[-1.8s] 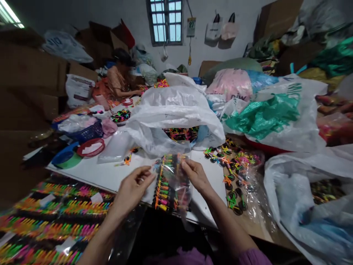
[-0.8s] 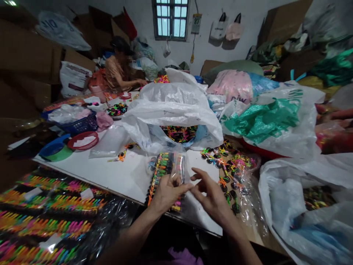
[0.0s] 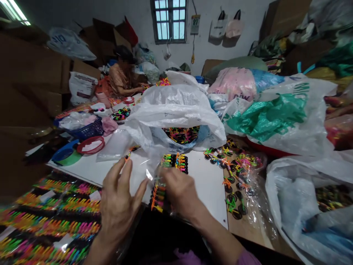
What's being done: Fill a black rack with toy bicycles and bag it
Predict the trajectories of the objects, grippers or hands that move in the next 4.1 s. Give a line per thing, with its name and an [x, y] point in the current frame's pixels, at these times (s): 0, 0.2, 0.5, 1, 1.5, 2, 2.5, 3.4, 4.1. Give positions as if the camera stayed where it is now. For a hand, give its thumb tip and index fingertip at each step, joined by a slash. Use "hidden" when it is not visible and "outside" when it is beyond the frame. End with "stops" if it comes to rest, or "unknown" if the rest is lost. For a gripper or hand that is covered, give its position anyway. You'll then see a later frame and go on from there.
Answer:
black rack filled with toy bicycles: [170, 179] [170, 179] [170, 179] [170, 179] [167, 193] [160, 206] [163, 207] [164, 206] [163, 214]
clear plastic bag: [146, 173] [121, 197] [142, 149] [174, 139] [171, 159] [163, 163] [167, 167] [170, 181] [166, 211]
left hand: [143, 180]/[135, 163] [108, 196]/[114, 183] [126, 158]/[127, 157] [163, 141]/[162, 143] [153, 174]/[154, 173] [157, 182]/[158, 179] [157, 176]/[158, 178] [152, 186]/[153, 187] [136, 240]/[140, 243]
right hand: [169, 181]/[164, 178] [132, 203]/[130, 199] [164, 142]/[162, 141] [186, 142]/[190, 148] [189, 178]/[186, 175] [177, 178]/[177, 176] [178, 177]/[177, 176] [188, 190]/[186, 190] [185, 255]/[190, 257]

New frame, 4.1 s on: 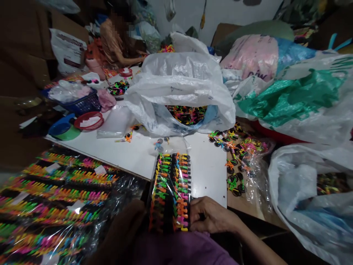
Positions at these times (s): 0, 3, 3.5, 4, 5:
black rack filled with toy bicycles: [172, 193] [182, 171] [177, 171] [172, 166] [202, 171]
clear plastic bag: [172, 188] [182, 170] [177, 171] [173, 166] [203, 178]
left hand: [143, 211]/[147, 213] [174, 196]/[183, 194] [167, 218]/[165, 194] [176, 207]/[173, 210] [215, 148]/[214, 146]

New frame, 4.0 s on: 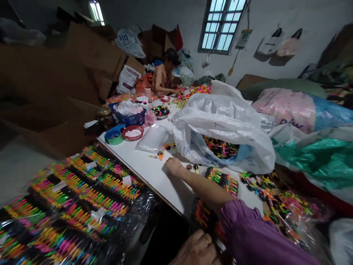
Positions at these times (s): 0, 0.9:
black rack filled with toy bicycles: [215, 202] [260, 217]
clear plastic bag: [215, 202] [263, 231]
left hand: [223, 258]/[217, 261] [278, 198]/[272, 194]
right hand: [170, 167]/[169, 167] outside

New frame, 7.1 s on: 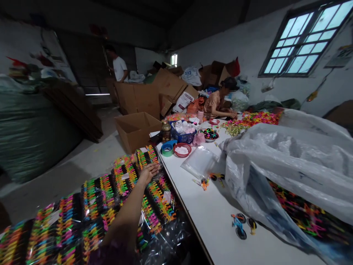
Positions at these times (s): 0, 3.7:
left hand: [155, 163]/[157, 163] outside/[335, 226]

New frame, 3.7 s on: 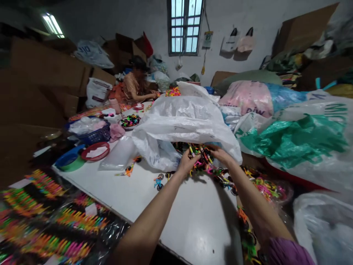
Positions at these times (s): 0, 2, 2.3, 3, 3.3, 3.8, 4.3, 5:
black slotted plastic rack: hidden hidden hidden outside [190, 247] [197, 243] [205, 238] [194, 232]
pink and green toy bicycle: hidden hidden hidden hidden [209, 211] [195, 212] [180, 217] [172, 212]
bunch of colorful toy bicycles: [200, 158] [208, 176] stops
left hand: [197, 155]/[193, 150] outside outside outside/[232, 248] [171, 229]/[167, 213] [180, 252]/[180, 229] [179, 252]/[179, 240] [176, 248]/[178, 237]

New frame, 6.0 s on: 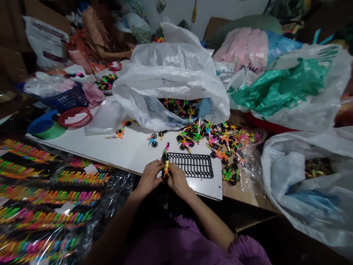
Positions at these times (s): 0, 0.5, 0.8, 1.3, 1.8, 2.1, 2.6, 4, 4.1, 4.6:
black slotted plastic rack: [189, 165] [189, 164] [189, 163] [185, 168] [188, 169] [188, 170] [175, 161] stops
yellow and orange toy bicycle: [166, 169] [164, 168] [166, 162] [165, 161] [164, 164] [164, 165] [161, 165] stops
pink toy bicycle: hidden [186, 143] [185, 143] [198, 143] [176, 150] [170, 151] [166, 152] [157, 145] stops
left hand: [165, 175]/[167, 167] [157, 167]/[158, 157] [173, 164]/[163, 149] [163, 163]/[163, 153] [161, 168]/[160, 158] [161, 169]/[160, 159] [160, 160]/[163, 150] [157, 152]/[158, 154] [157, 150]/[158, 152] [158, 133]/[155, 128]
right hand: [168, 172]/[165, 170] [175, 165]/[173, 161] [190, 148]/[190, 147] [199, 138]/[195, 142] [169, 156]/[169, 155] [169, 158]/[167, 157] [167, 159]/[166, 156] [183, 134]/[183, 133] [184, 137]/[183, 138] [179, 134]/[177, 134]

